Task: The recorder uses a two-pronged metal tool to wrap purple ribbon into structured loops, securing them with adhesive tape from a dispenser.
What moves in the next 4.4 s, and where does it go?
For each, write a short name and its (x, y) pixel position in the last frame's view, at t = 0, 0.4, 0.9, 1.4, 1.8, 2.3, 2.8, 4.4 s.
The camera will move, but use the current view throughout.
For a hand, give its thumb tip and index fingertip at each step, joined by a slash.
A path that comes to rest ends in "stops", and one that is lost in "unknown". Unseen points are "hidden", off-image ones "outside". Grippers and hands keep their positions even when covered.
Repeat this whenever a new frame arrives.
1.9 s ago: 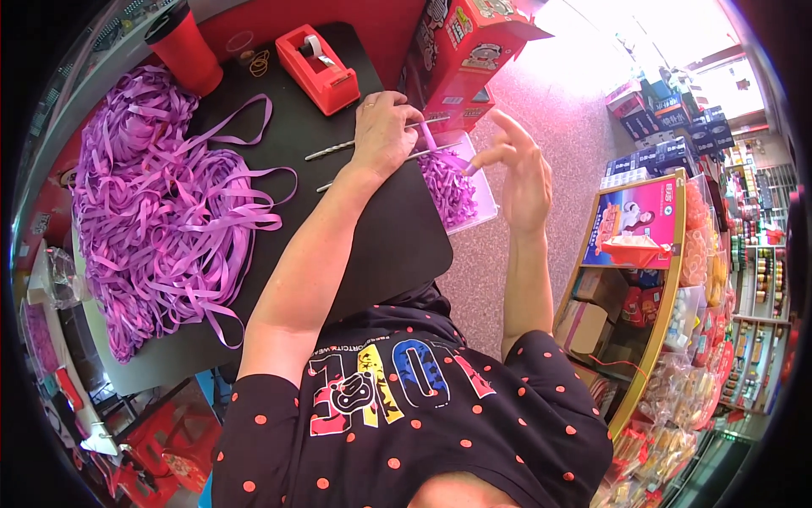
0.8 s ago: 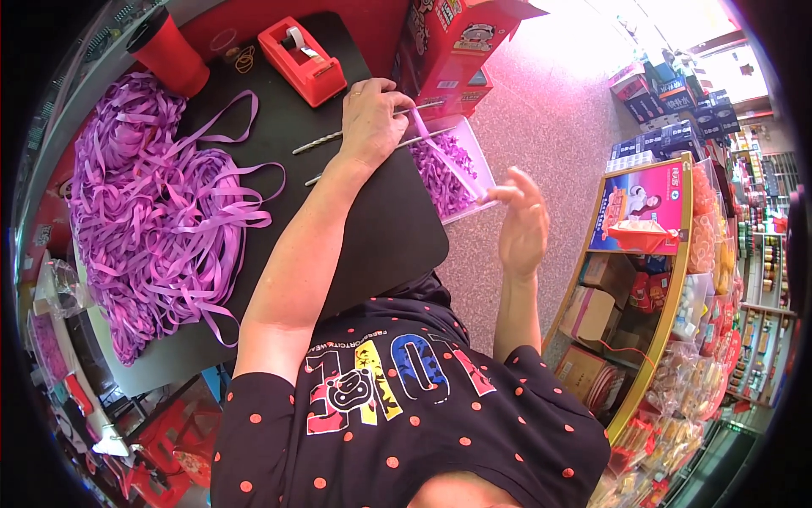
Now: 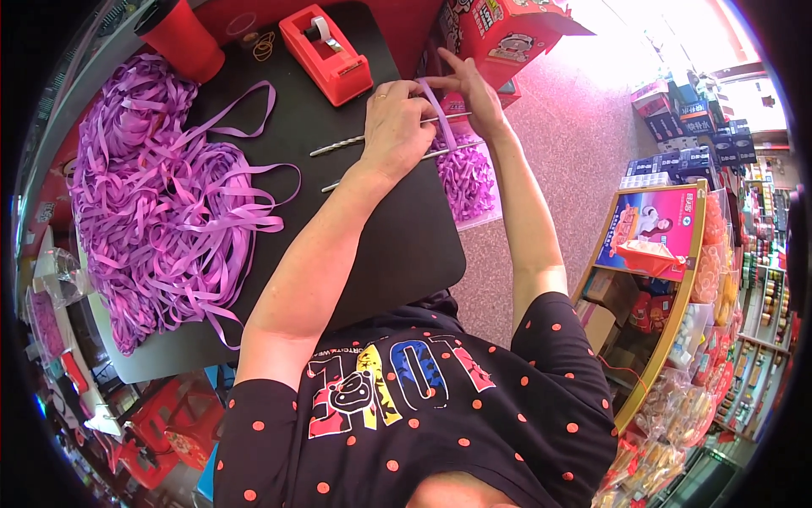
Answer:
purple ribbon strip: (441, 118) (448, 142) (450, 137) (452, 132) (450, 136) (453, 135) (458, 130) (450, 135)
left hand: (428, 125)/(431, 115) (425, 127)/(429, 119) (446, 116)/(451, 99) (457, 139)/(493, 151) (446, 145)/(476, 145) (453, 146)/(474, 146) (459, 148)/(468, 143) (450, 149)/(464, 145)
right hand: (473, 61)/(441, 58) (473, 146)/(454, 132) (497, 151)/(469, 143) (493, 137)/(472, 136) (500, 142)/(476, 139) (503, 140)/(491, 126) (370, 32)/(372, 39) (422, 87)/(424, 93)

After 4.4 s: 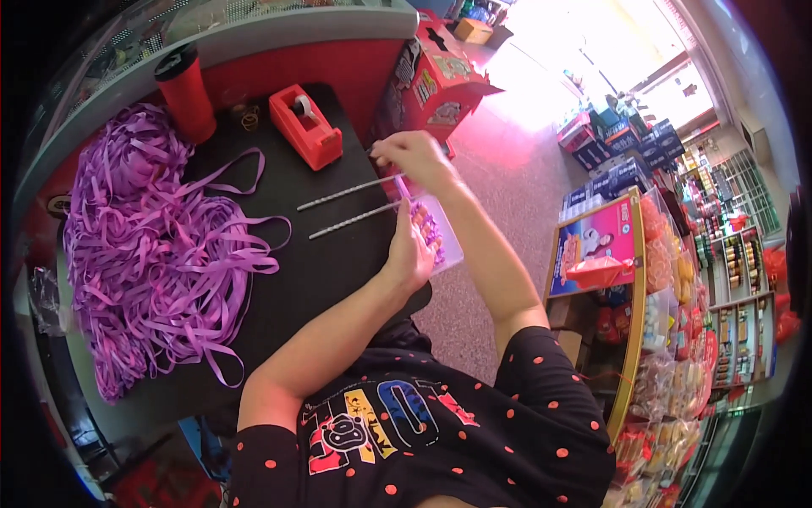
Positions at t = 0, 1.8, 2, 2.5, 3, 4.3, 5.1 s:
piece of clear tape: hidden (446, 214) (435, 185) (401, 183) (402, 187) hidden hidden
left hand: (404, 197)/(413, 196) (440, 218)/(411, 194) (440, 215)/(410, 197) (444, 219)/(411, 197) (445, 221)/(411, 196) (439, 230)/(408, 207) (440, 227)/(408, 206)
right hand: (379, 150)/(379, 155) (456, 215)/(453, 214) (441, 184)/(439, 185) (403, 182)/(409, 185) (402, 187)/(412, 187) (404, 190)/(390, 193) (404, 194)/(392, 199)

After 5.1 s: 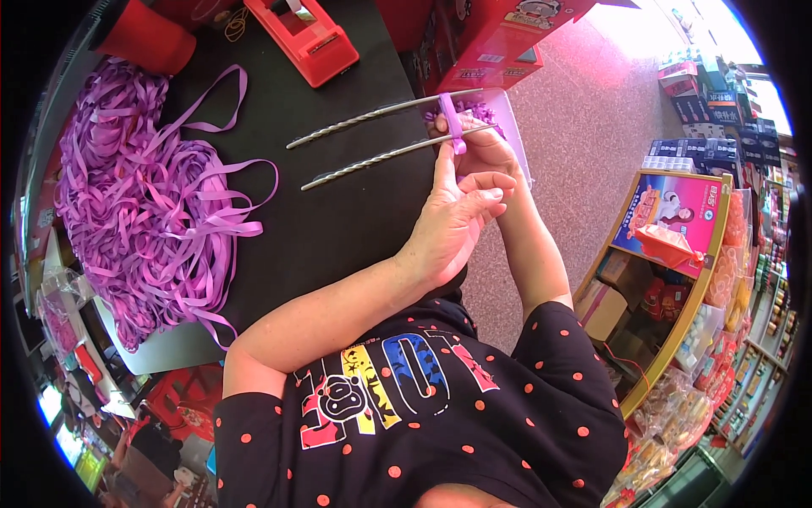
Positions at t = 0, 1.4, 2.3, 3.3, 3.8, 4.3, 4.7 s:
purple ribbon strip: (452, 122) (448, 118) (449, 121) (454, 112) (465, 108) (517, 100) hidden
left hand: (496, 190)/(458, 138) (494, 191)/(463, 132) (495, 193)/(462, 135) (501, 195)/(475, 128) (504, 188)/(502, 159) (241, 305)/(238, 273) (162, 242)/(159, 225)
right hand: (456, 118)/(439, 122) (477, 100)/(466, 108) (456, 107)/(446, 112) (467, 103)/(460, 110) (476, 88)/(466, 81) (517, 85)/(508, 74) (516, 143)/(513, 138)

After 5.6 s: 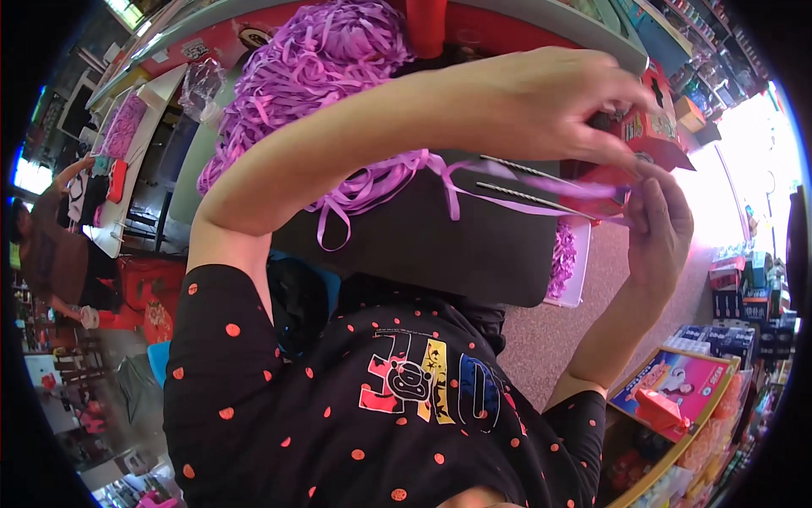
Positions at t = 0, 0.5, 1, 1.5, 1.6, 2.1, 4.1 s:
purple ribbon strip: (577, 193) (644, 273) (603, 198) (570, 197) (570, 198) (557, 204) (512, 220)
left hand: (608, 159)/(632, 113) (379, 175)/(394, 173) (583, 158)/(580, 151) (577, 184)/(574, 178) (575, 185)/(571, 179) (568, 184)/(565, 179) unknown
right hand: (649, 183)/(640, 157) (690, 269)/(690, 257) (609, 200)/(610, 195) (574, 199)/(577, 195) (573, 199)/(575, 195) (566, 194)/(560, 184) (513, 241)/(511, 243)

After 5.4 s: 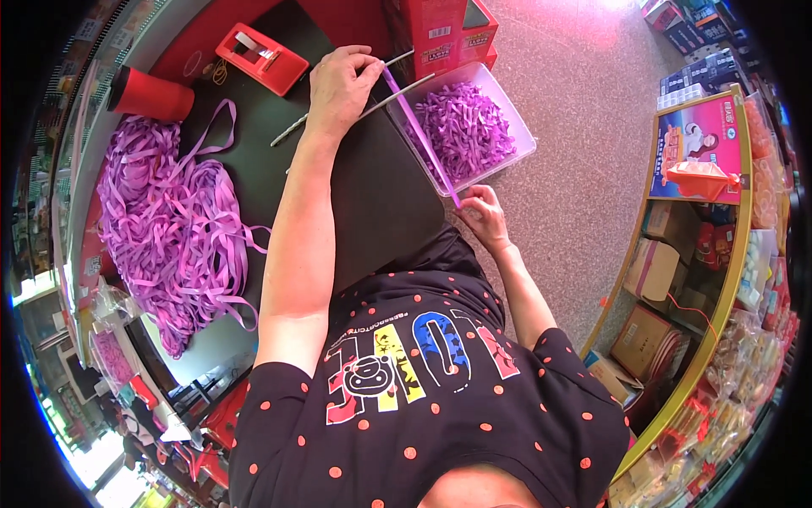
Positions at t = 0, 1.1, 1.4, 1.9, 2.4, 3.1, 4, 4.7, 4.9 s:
purple ribbon strip: (422, 136) (443, 164) (468, 128) (359, 21) (389, 71) (428, 117) (394, 64) (402, 78) (404, 82)
left hand: (380, 64)/(375, 63) (379, 59)/(376, 61) (384, 59)/(380, 59) (383, 78)/(385, 69) (374, 83)/(378, 68) (387, 75)/(388, 63) (384, 80)/(384, 69) (409, 55)/(416, 42) (454, 159)/(459, 144)
right hand: (457, 215)/(461, 205) (498, 274)/(502, 262) (562, 209)/(563, 167) outside (369, 17)/(362, 21) (516, 166)/(491, 142) (389, 1)/(376, 0) (442, 84)/(430, 84) (440, 77)/(428, 81)

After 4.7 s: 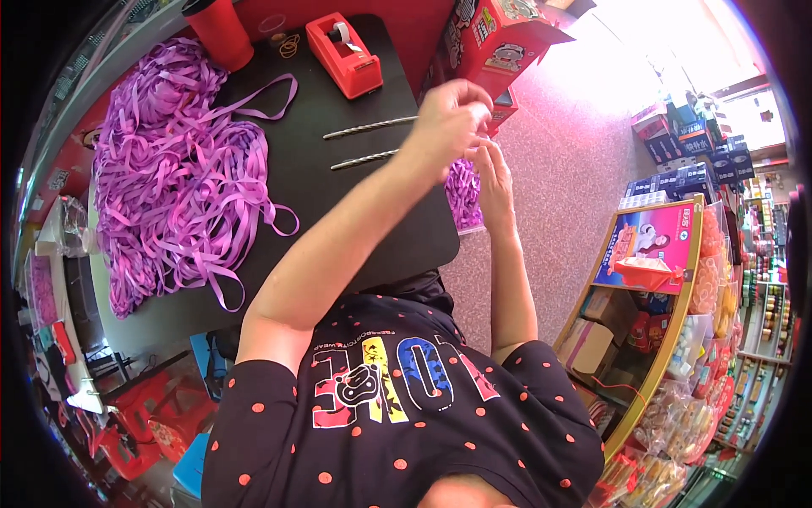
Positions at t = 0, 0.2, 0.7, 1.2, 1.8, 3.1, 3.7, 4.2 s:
piece of clear tape: hidden hidden hidden hidden (380, 54) (377, 66) (451, 90) (485, 157)
left hand: (480, 117)/(488, 110) (481, 208)/(488, 198) (471, 170)/(489, 183) (437, 131)/(473, 140) (439, 136)/(471, 137) (443, 137)/(475, 140) (447, 141)/(477, 146) (483, 158)/(462, 140)
right hand: (482, 147)/(469, 142) (482, 141)/(467, 140) (482, 138)/(469, 135) (487, 139)/(472, 138) (396, 43)/(393, 44) (385, 65)/(389, 71) (450, 95)/(451, 94) (492, 158)/(491, 156)

